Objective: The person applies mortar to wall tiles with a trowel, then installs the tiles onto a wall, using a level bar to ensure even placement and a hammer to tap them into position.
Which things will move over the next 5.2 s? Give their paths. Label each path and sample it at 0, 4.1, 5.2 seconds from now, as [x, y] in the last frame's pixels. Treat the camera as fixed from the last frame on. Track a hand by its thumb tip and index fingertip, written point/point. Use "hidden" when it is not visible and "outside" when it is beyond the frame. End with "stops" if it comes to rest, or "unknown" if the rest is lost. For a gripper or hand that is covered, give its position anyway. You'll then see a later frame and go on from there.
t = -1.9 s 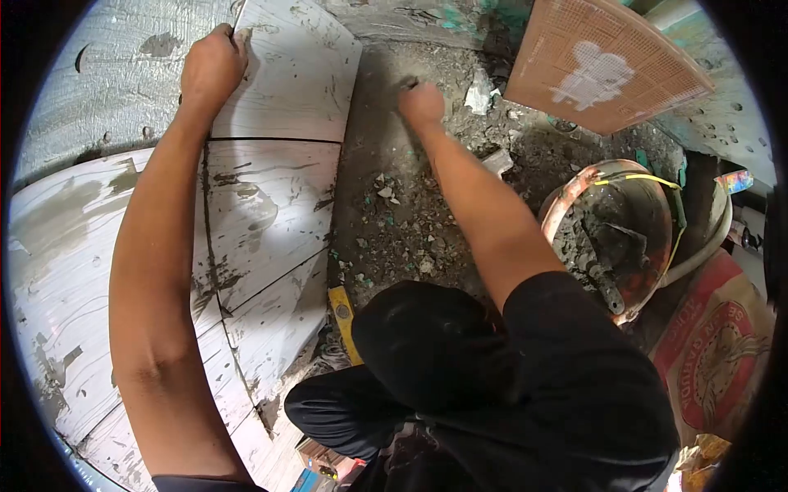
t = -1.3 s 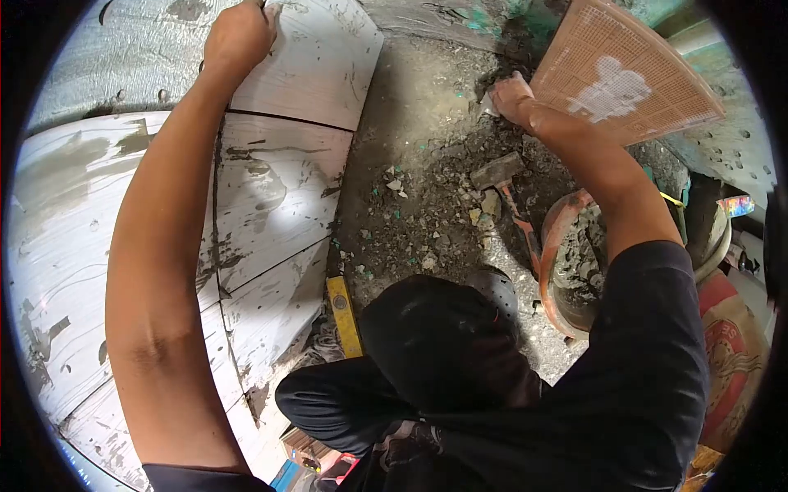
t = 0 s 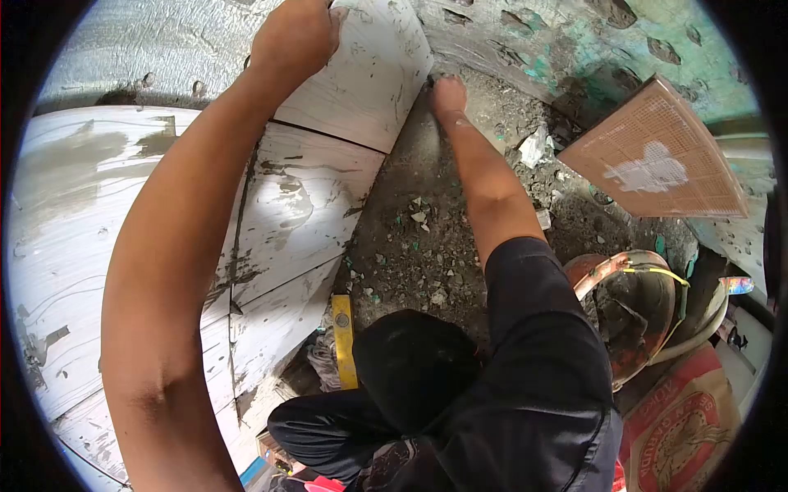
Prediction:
white wood-grain tile: [363, 76] [358, 104] [370, 78]
small grey stone: hidden [452, 203] [459, 145]
right hand: [432, 88]/[438, 87] [464, 200]/[458, 200] [459, 156]/[464, 158]

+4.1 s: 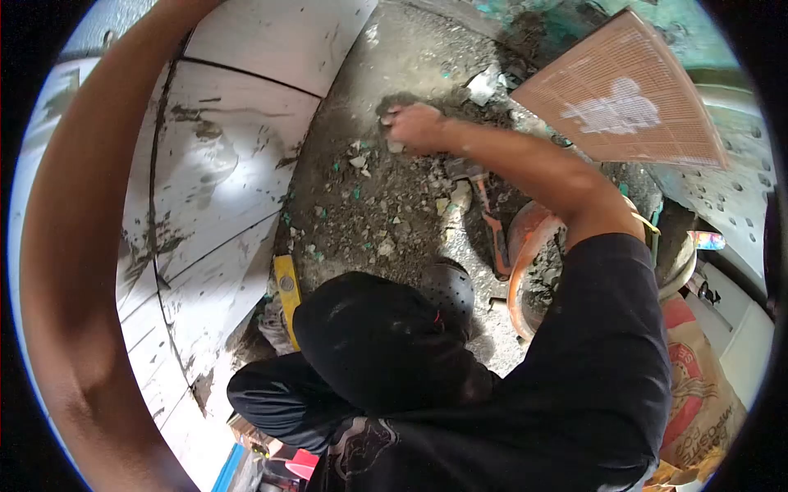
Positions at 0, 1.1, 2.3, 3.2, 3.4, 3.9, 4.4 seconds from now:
white wood-grain tile: [283, 34] [297, 8] [291, 16] [290, 20] [288, 18] [291, 14] [300, 9]
small grey stone: [394, 144] [401, 81] [372, 78] [339, 93] [336, 93] hidden hidden
right hand: [407, 139]/[401, 141] [401, 92]/[406, 96] [367, 81]/[373, 79] [333, 96]/[341, 85] [338, 98]/[341, 87] [341, 100]/[340, 86] [384, 79]/[390, 69]

